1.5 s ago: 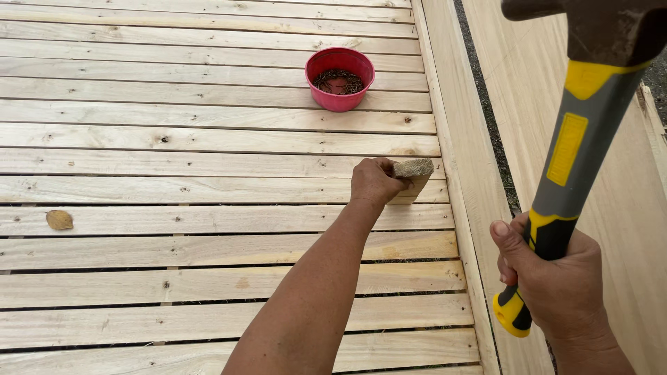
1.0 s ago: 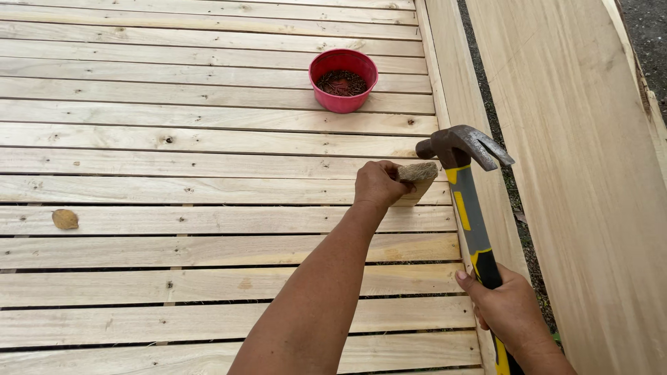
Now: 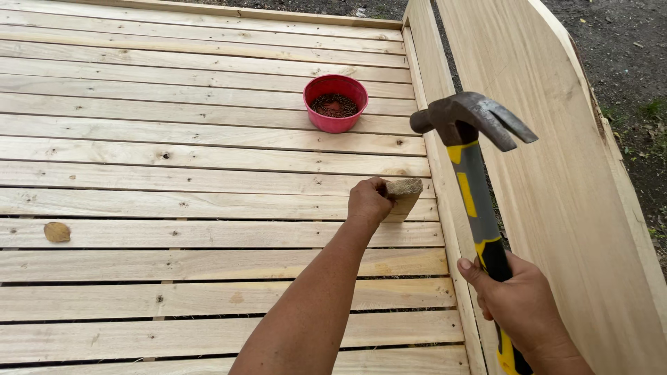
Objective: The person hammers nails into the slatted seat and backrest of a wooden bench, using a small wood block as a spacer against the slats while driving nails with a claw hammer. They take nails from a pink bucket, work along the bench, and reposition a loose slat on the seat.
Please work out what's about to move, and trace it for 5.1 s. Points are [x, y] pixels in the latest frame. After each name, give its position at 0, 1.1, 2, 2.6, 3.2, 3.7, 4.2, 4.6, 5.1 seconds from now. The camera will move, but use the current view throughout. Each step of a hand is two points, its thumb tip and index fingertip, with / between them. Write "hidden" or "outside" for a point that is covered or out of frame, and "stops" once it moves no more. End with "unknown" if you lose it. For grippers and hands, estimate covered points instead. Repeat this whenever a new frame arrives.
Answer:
yellow and gray claw hammer: [480, 214] [471, 247] [469, 243] [467, 235] [468, 236] [462, 257] [456, 264] [449, 263] [457, 263]
small wedge-shaped wood block: [401, 198] [415, 194] stops
left hand: [390, 201]/[388, 187] [414, 199]/[409, 181] [409, 204]/[411, 184] [411, 204]/[412, 184] [409, 205]/[411, 186] [410, 203]/[409, 186] [411, 202]/[409, 184] [413, 200]/[409, 183] [409, 204]/[411, 184]
right hand: [460, 262]/[476, 285] [451, 277]/[460, 297] [444, 273]/[455, 286] [441, 264]/[451, 281] [442, 265]/[449, 282] [442, 289]/[449, 305] [439, 290]/[448, 305] [435, 288]/[444, 301] [440, 285]/[446, 295]

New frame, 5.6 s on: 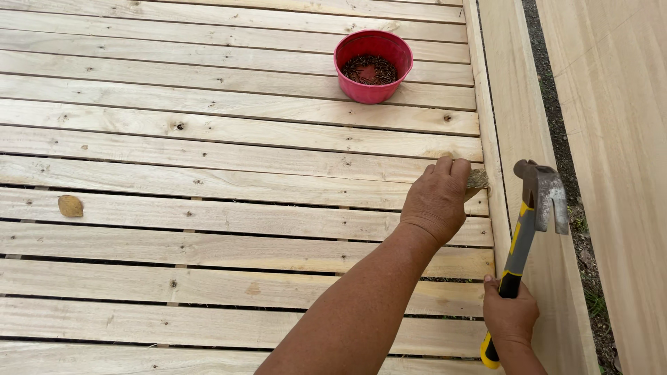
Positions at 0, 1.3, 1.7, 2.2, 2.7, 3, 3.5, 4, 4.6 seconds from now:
yellow and gray claw hammer: [518, 250] [496, 262] [493, 261] [488, 263] [482, 259] [483, 264] [477, 253] stops
small wedge-shaped wood block: [473, 183] [471, 181] [475, 187] [425, 201] [403, 205] [390, 206] [409, 203] [411, 203] hidden
left hand: [458, 194]/[462, 172] [458, 191]/[459, 170] [458, 200]/[465, 188] [466, 202]/[459, 189] [490, 199]/[479, 196] [381, 197]/[386, 193] [395, 210]/[402, 196] [385, 209]/[403, 199] [448, 203]/[446, 197]
right hand: [482, 275]/[491, 289] [470, 285]/[477, 294] [468, 287]/[475, 297] [464, 289]/[470, 298] [455, 280]/[457, 287] [455, 280]/[458, 290] [451, 278]/[456, 289] [449, 277]/[457, 292] [446, 270]/[455, 282]

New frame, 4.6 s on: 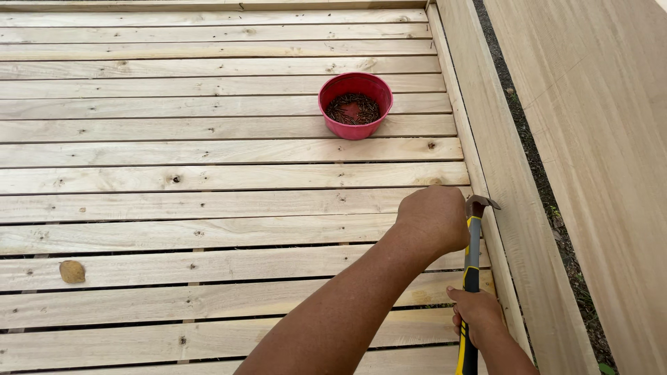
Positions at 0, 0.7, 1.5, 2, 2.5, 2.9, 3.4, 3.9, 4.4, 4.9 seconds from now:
yellow and gray claw hammer: [471, 270] [420, 237] [153, 269] outside outside outside outside outside outside outside
small wedge-shaped wood block: hidden hidden [2, 320] outside outside outside outside outside outside outside
left hand: [442, 233]/[439, 226] [348, 223]/[343, 221] outside outside outside outside outside outside outside outside
right hand: [448, 291]/[458, 302] [395, 250]/[408, 268] [125, 281]/[141, 307] outside outside outside outside outside outside outside

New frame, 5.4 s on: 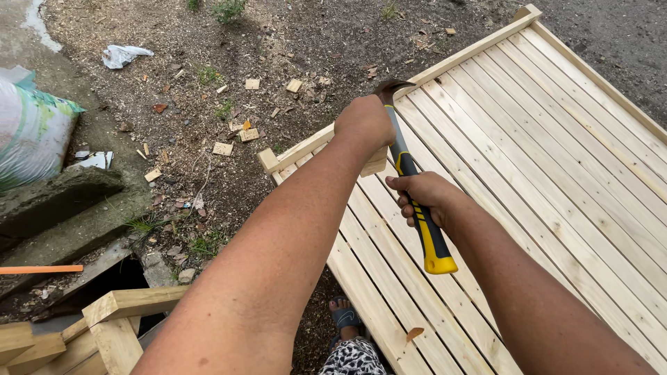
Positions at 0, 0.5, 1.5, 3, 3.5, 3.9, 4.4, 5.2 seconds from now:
yellow and gray claw hammer: [403, 161] [362, 92] [384, 118] [376, 72] [378, 22] outside outside outside
small wedge-shaped wood block: [375, 162] [336, 110] [362, 130] [349, 78] [350, 19] outside outside outside
left hand: [387, 140]/[377, 121] [346, 87]/[337, 74] [374, 102]/[365, 93] [349, 58]/[345, 52] [357, 0]/outside outside outside outside
right hand: [385, 181]/[403, 192] [345, 112]/[362, 119] [367, 139]/[382, 146] [358, 85]/[368, 94] [362, 29]/[365, 38] outside outside outside

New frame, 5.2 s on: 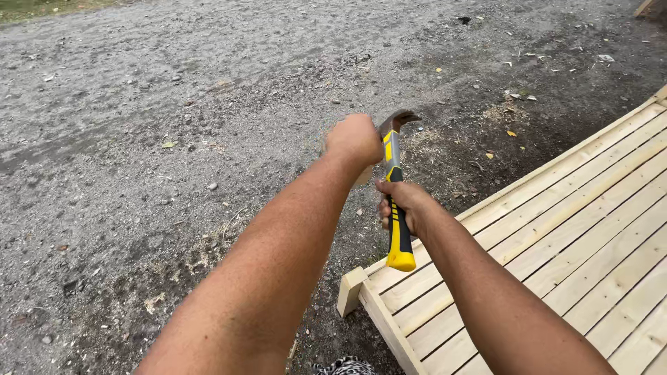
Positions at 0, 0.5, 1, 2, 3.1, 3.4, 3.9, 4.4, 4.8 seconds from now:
yellow and gray claw hammer: [394, 175] [441, 119] [511, 88] outside outside outside outside outside outside
small wedge-shaped wood block: [364, 176] [417, 107] [497, 72] outside outside outside outside outside outside
left hand: [375, 146]/[366, 138] [425, 91]/[422, 86] [519, 55]/[517, 53] outside outside outside outside outside outside
right hand: [377, 183]/[382, 192] [427, 118]/[429, 126] [495, 90]/[495, 96] outside outside outside outside outside outside

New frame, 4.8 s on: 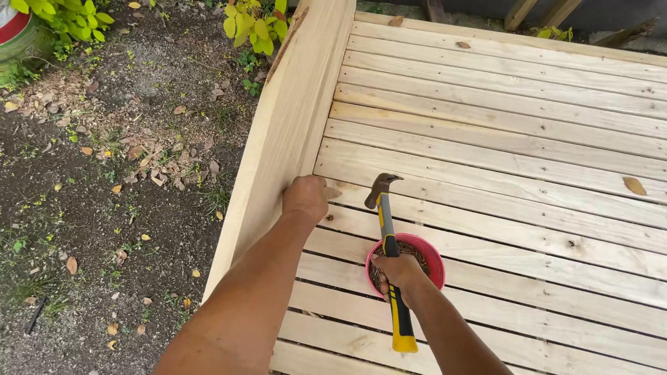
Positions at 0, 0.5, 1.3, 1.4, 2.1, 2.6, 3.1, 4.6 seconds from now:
yellow and gray claw hammer: [390, 246] [371, 300] outside outside outside outside outside outside
small wedge-shaped wood block: [329, 194] [315, 275] outside outside outside outside outside outside
left hand: [325, 196]/[324, 195] [315, 250]/[322, 236] [278, 355]/[283, 346] [277, 355]/[282, 346] outside/[275, 371] outside outside/[275, 339] outside
right hand: [373, 257]/[385, 272] [351, 315]/[364, 330] outside outside outside outside outside outside

